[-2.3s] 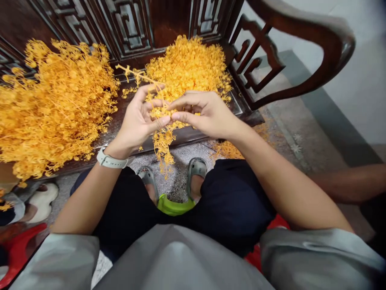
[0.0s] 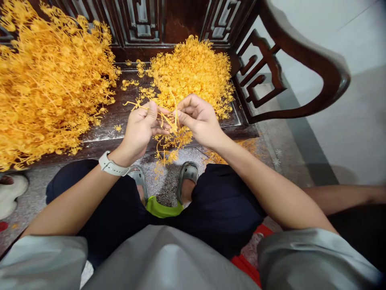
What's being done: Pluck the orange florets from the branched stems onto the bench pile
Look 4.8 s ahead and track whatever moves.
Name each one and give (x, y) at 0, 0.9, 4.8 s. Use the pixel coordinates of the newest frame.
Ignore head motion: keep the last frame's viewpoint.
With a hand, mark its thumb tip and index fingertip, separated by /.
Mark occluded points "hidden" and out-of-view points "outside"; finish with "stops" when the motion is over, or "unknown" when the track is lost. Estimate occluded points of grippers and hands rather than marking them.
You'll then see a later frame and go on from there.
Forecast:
orange branched stem with florets: (164, 118) (147, 108) (95, 78)
left hand: (160, 93)/(168, 106) (144, 85)/(146, 81) (63, 57)/(75, 87)
right hand: (171, 111)/(179, 112) (217, 79)/(209, 87) (179, 105)/(173, 104)

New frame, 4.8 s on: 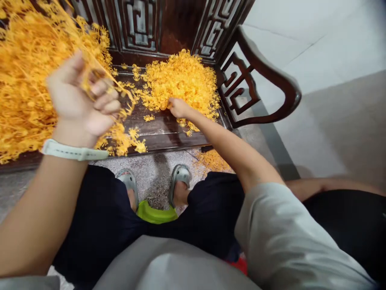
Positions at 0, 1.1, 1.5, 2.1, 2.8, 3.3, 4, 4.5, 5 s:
orange branched stem with florets: (103, 72) (176, 73) (155, 56) (103, 54) (27, 26) outside (96, 85) (149, 80) (141, 76)
left hand: (74, 49)/(84, 78) (192, 80)/(182, 63) (171, 71)/(161, 77) (102, 47)/(103, 47) (47, 44)/(52, 36) outside (93, 64)/(86, 68) (159, 96)/(154, 93) (154, 86)/(155, 81)
right hand: (173, 109)/(168, 108) (187, 102)/(190, 101) (183, 99)/(185, 111) (179, 105)/(178, 116) outside (76, 72)/(97, 76) (155, 106)/(159, 111) (150, 80)/(160, 99) (218, 54)/(209, 76)

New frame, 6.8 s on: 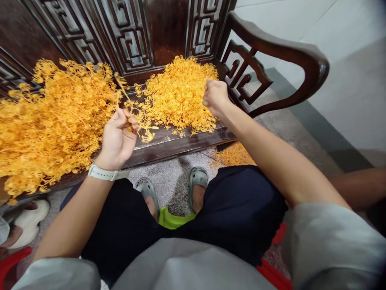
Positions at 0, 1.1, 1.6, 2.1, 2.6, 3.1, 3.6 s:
orange branched stem with florets: (130, 109) (141, 112) (137, 111) (98, 106) (135, 71) (145, 83) (83, 68)
left hand: (127, 107)/(129, 116) (135, 104)/(137, 108) (124, 98)/(125, 103) (76, 92)/(81, 91) (125, 88)/(139, 82) (142, 96)/(150, 88) (107, 83)/(108, 88)
right hand: (202, 74)/(206, 90) (155, 100)/(165, 111) (153, 124)/(162, 128) (155, 143)/(155, 144) (169, 91)/(175, 84) (146, 128)/(157, 129) (130, 147)/(148, 141)

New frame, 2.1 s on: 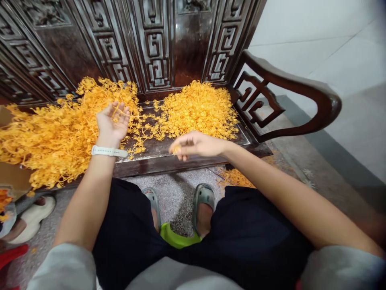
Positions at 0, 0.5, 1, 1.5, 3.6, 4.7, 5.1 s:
orange branched stem with florets: (124, 114) (164, 90) (171, 101) (123, 85) hidden hidden hidden
left hand: (109, 102)/(114, 101) (154, 103)/(164, 99) (167, 111)/(174, 104) (138, 97)/(138, 101) unknown
right hand: (173, 153)/(172, 153) (189, 109)/(194, 103) (166, 138)/(175, 140) (153, 154)/(168, 150) (217, 179)/(217, 180) (168, 108)/(161, 116) (178, 90)/(177, 106)

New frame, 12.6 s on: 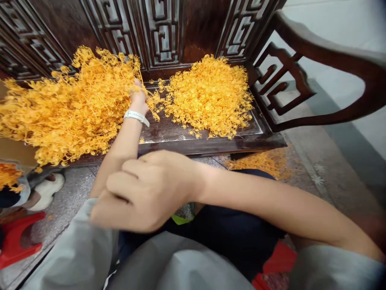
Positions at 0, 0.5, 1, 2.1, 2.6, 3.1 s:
orange branched sprig with florets: hidden hidden hidden (153, 80) (149, 81) (144, 82)
right hand: (145, 128)/(158, 136) (227, 29)/(215, 69) (225, 46)/(225, 45) (188, 72)/(197, 86) (171, 95)/(172, 93) (215, 62)/(232, 37)

